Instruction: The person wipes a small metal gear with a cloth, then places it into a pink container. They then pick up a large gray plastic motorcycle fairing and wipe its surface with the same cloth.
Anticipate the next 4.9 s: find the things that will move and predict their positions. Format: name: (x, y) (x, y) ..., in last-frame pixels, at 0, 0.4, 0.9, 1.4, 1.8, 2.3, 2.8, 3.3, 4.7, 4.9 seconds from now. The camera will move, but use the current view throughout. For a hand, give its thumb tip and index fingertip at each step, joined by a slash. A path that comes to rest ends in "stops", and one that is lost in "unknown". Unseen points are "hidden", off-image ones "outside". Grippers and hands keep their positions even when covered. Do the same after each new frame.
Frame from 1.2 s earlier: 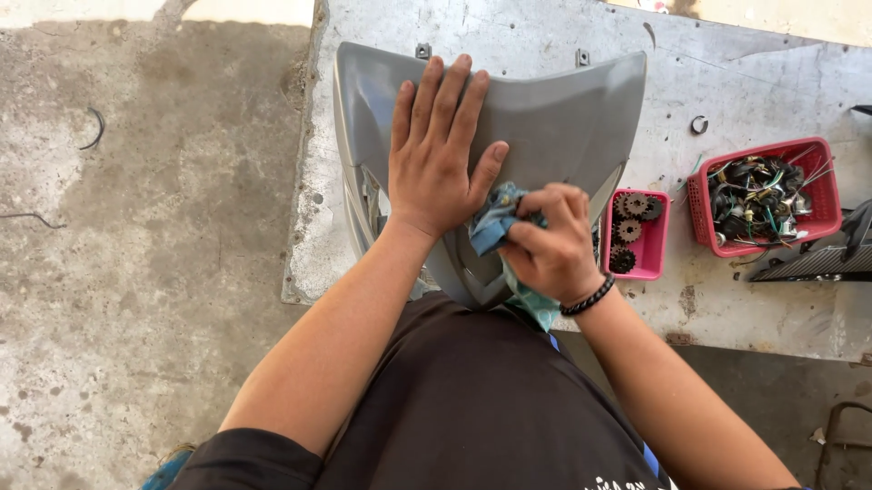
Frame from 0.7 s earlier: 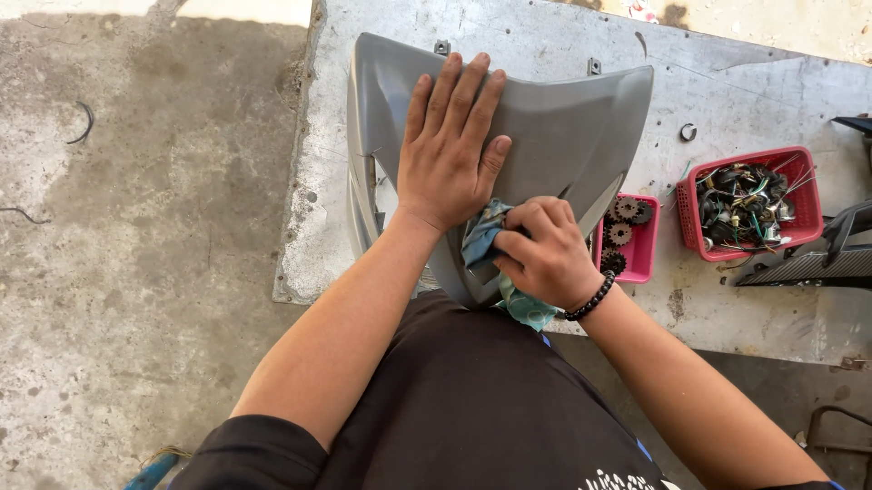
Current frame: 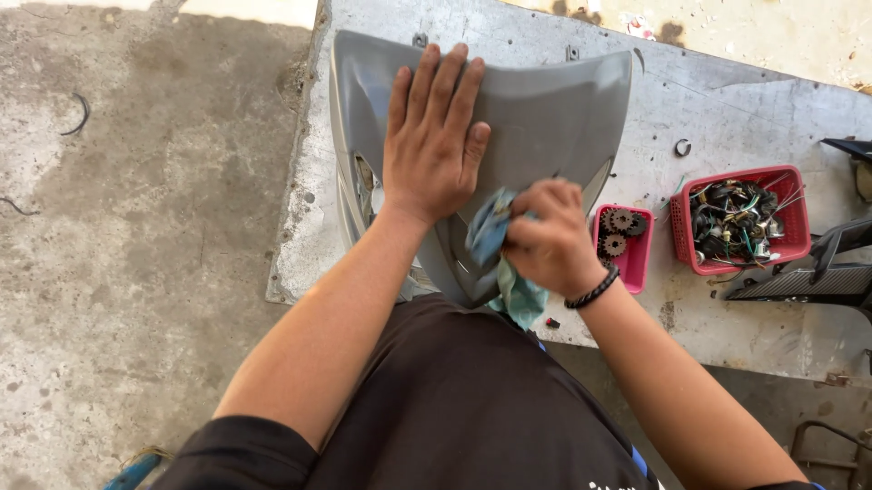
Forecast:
blue-green cloth: (501, 248) (510, 198) (522, 206) (533, 197) (516, 200) (524, 202) (533, 201) (517, 222) (537, 209) (521, 212)
left hand: (485, 121)/(478, 61) (488, 127)/(484, 68) (486, 124)/(479, 62) (492, 127)/(489, 69) (488, 130)/(486, 70) (488, 139)/(485, 83) (488, 138)/(482, 79) (488, 136)/(484, 77) (484, 140)/(476, 79) (477, 140)/(469, 80)
right hand: (502, 236)/(509, 239) (508, 190)/(509, 173) (530, 174)/(526, 153) (541, 142)/(549, 123) (513, 158)/(518, 143) (530, 174)/(531, 150) (538, 147)/(549, 135) (513, 198)/(518, 184) (548, 148)/(559, 137) (519, 169)/(531, 154)

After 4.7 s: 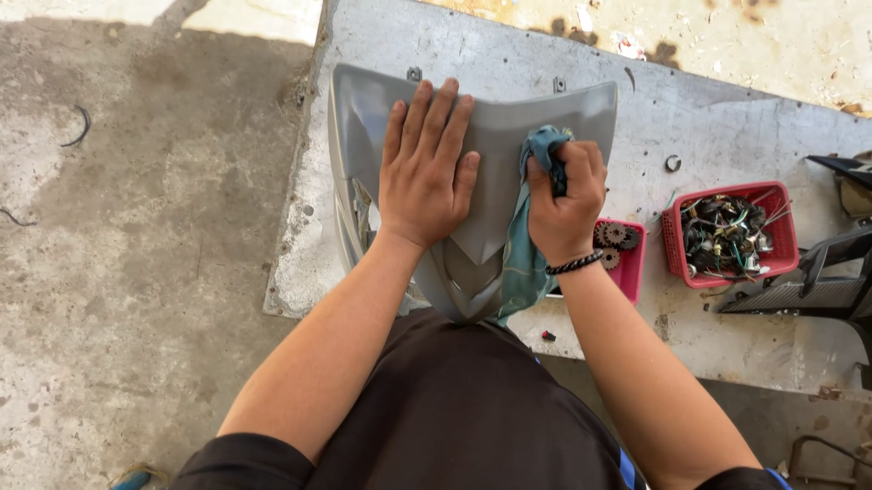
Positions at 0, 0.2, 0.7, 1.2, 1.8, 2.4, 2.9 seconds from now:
blue-green cloth: (525, 218) (509, 221) (510, 216) (519, 219) (534, 205) (516, 214) (543, 209)
left hand: (474, 152)/(467, 96) (467, 152)/(460, 97) (463, 146)/(453, 92) (471, 153)/(462, 97) (478, 153)/(470, 97) (489, 162)/(483, 105) (491, 157)/(488, 103)
right hand: (534, 161)/(544, 150) (507, 180)/(518, 166) (506, 171)/(519, 180) (518, 178)/(530, 187) (542, 169)/(552, 161) (501, 139)/(516, 157) (562, 135)/(569, 112)

